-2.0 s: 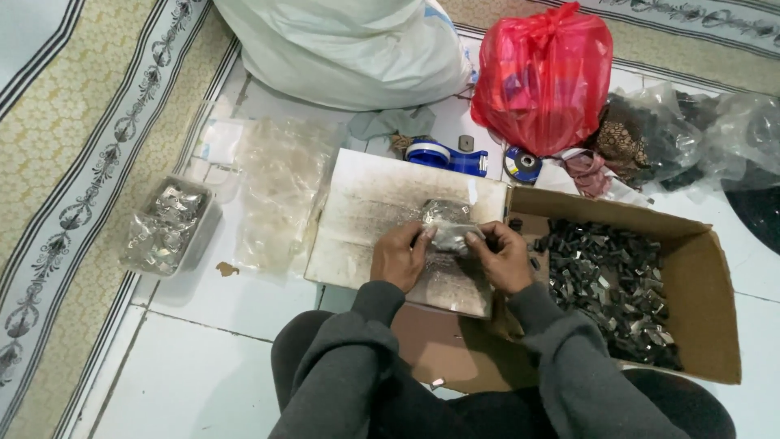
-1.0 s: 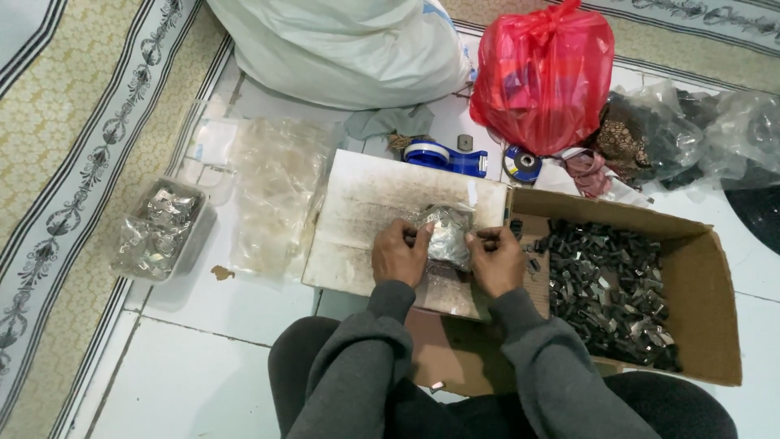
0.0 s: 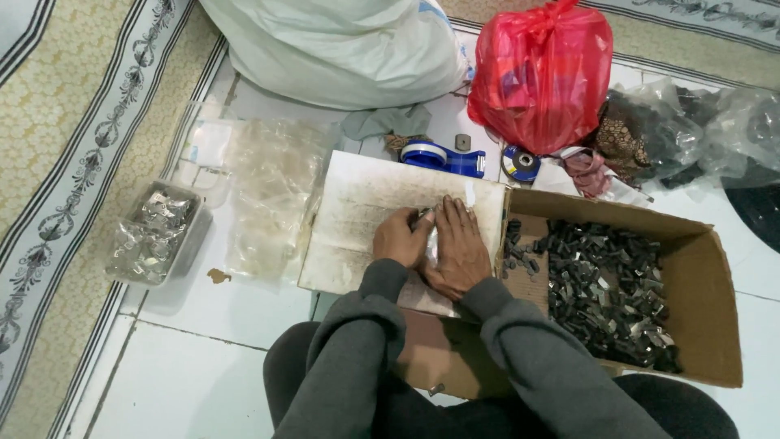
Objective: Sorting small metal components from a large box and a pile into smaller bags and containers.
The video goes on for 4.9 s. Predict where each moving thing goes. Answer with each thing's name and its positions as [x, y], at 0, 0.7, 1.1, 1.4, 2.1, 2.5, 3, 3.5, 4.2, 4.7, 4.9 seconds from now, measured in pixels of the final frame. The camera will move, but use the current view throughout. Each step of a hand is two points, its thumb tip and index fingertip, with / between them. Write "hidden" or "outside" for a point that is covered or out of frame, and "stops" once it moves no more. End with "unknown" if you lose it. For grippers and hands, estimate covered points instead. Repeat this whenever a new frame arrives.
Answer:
clear plastic bag of small metal parts: [433, 238] [435, 243] [431, 242] [431, 246] [434, 237] [431, 235] [423, 233] [429, 236] [452, 234] stops
left hand: [434, 216]/[415, 213] [448, 216]/[431, 208] [430, 212]/[422, 205] [440, 207]/[404, 185] [417, 245]/[404, 242] [414, 237]/[404, 243] [409, 235]/[401, 238] [413, 230]/[396, 224] [459, 160]/[464, 146] stops
right hand: [424, 257]/[436, 206] [413, 265]/[458, 201] [408, 271]/[442, 206] [406, 271]/[437, 205] [453, 247]/[467, 246] [439, 246]/[450, 219] [410, 278]/[422, 218] [434, 283]/[452, 207] [476, 152]/[473, 144] [468, 162]/[469, 163] [466, 163]/[472, 168]

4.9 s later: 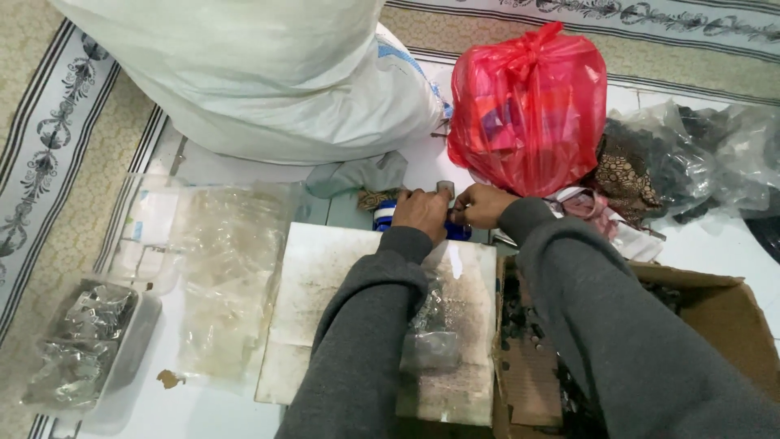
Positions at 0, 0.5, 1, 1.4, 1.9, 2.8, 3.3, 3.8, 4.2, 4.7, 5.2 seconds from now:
clear plastic bag of small metal parts: [433, 327] [433, 327] [433, 327] [433, 327] [433, 327] [433, 327] [433, 327] [433, 327] [433, 327] [411, 330] [420, 312]
strip of clear tape: hidden [474, 213] [474, 220] [475, 230] [500, 226] [480, 312] [464, 397] [455, 426] [461, 387] [478, 385] [432, 334]
left hand: [437, 219]/[444, 203] [451, 212]/[443, 214] [462, 218]/[442, 220] [463, 220]/[442, 220] [471, 205]/[457, 165] [481, 316]/[475, 314] [466, 405]/[462, 406] [455, 411]/[454, 409] [444, 401]/[445, 397] [436, 409]/[410, 382] [397, 341]/[398, 314]
right hand: [449, 219]/[456, 222] [481, 215]/[494, 220] [477, 223]/[485, 226] [478, 233]/[485, 236] [506, 234]/[502, 222] [496, 339]/[474, 302] [480, 424]/[456, 371] outside/[462, 352] [482, 379]/[469, 371] [481, 387]/[487, 376] [432, 341]/[431, 295]

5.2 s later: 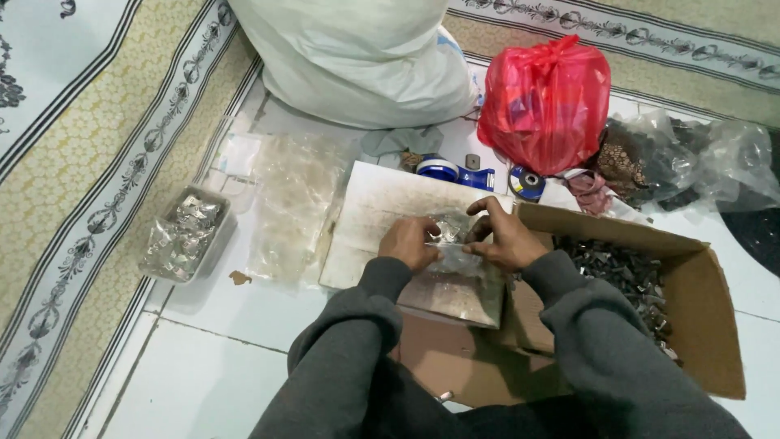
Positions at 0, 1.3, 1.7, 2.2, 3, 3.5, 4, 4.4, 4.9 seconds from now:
strip of clear tape: [467, 245] [455, 236] [455, 234] [454, 233] [452, 224] [451, 221] [451, 225] [451, 221] hidden
left hand: [436, 255]/[438, 237] [445, 243]/[439, 238] [446, 245]/[439, 240] [455, 248]/[433, 238] [458, 243]/[433, 211] [458, 249]/[438, 209] [458, 250]/[438, 209] [461, 246]/[438, 207] [447, 258]/[457, 202]
right hand: [466, 251]/[469, 215] [461, 243]/[467, 233] [457, 238]/[463, 225] [458, 236]/[463, 225] [455, 220]/[456, 215] [456, 215]/[458, 211] [452, 221]/[454, 212] [452, 220]/[462, 209] [454, 238]/[460, 209]

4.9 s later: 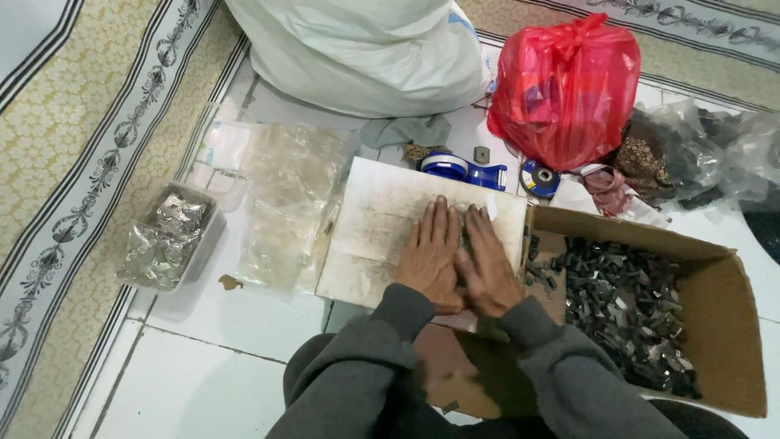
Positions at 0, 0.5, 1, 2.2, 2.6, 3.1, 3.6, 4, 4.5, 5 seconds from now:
clear plastic bag of small metal parts: [463, 248] [453, 240] [453, 240] [451, 247] [450, 244] [452, 254] [424, 230] [302, 233] [160, 245] [139, 234]
left hand: [449, 266]/[462, 208] [444, 284]/[446, 210] [438, 290]/[442, 211] [455, 241]/[435, 231] [452, 252]/[434, 228] [449, 244]/[436, 236] [419, 246]/[402, 218] [293, 248]/[280, 235] [149, 266]/[133, 266] [138, 242]/[80, 240]
right hand: [458, 248]/[464, 213] [438, 257]/[463, 211] [439, 264]/[462, 209] [460, 238]/[476, 223] [463, 238]/[470, 230] [468, 231]/[476, 239] [440, 209]/[442, 209] [320, 218]/[321, 203] [196, 239]/[195, 213] [172, 242]/[149, 212]

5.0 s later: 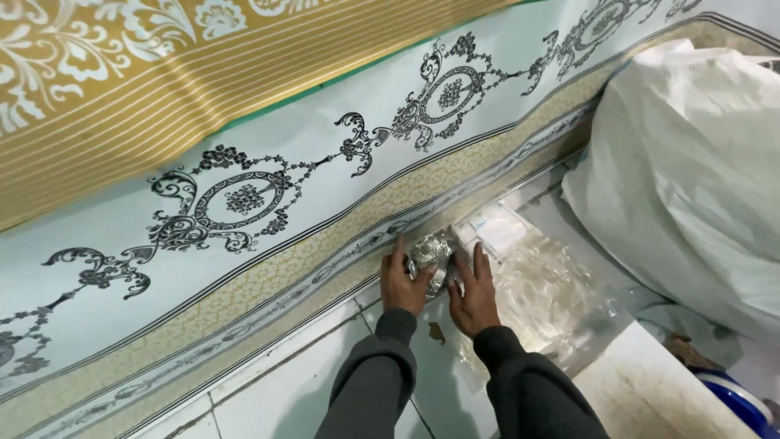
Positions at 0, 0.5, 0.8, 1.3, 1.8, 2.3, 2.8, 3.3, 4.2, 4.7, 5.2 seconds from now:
left hand: [433, 264]/[398, 235] [438, 265]/[421, 243] [438, 263]/[421, 244] [564, 351]/[543, 330] outside outside outside outside outside outside outside
right hand: [451, 281]/[455, 249] [441, 278]/[454, 248] [492, 333]/[503, 280] outside outside outside outside outside outside outside outside

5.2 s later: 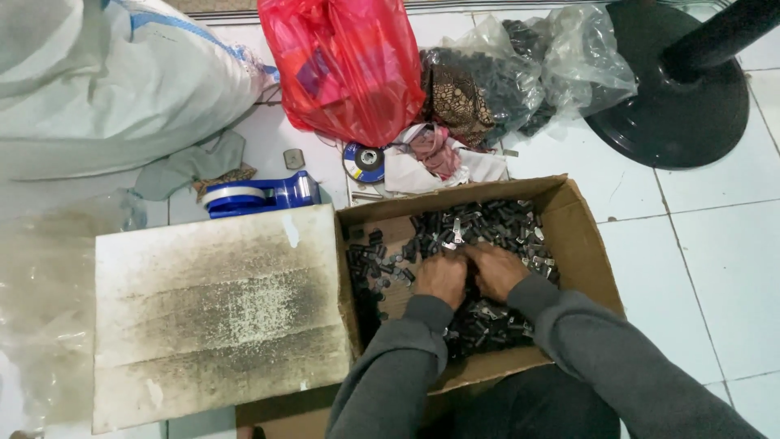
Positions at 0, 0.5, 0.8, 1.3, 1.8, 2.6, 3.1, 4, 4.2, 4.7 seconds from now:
handful of small shiny metal clips: [468, 254] [490, 264] [496, 268] [497, 273] [397, 281] [270, 298] [262, 306] [248, 317] stops
left hand: [454, 268]/[455, 276] [479, 265]/[476, 258] [475, 257]/[473, 251] [467, 246]/[480, 262] [373, 279]/[376, 269] [244, 308]/[250, 284] [238, 329]/[243, 293] [459, 293]/[458, 274] [465, 292]/[466, 282] [468, 288]/[458, 292]
right hand: [478, 277]/[463, 248] [497, 274]/[493, 264] [513, 275]/[501, 263] [523, 276]/[496, 264] [397, 288]/[389, 268] [273, 300]/[260, 286] [280, 319]/[256, 294] [487, 272]/[482, 260] [481, 282]/[475, 264] [473, 286]/[465, 269]

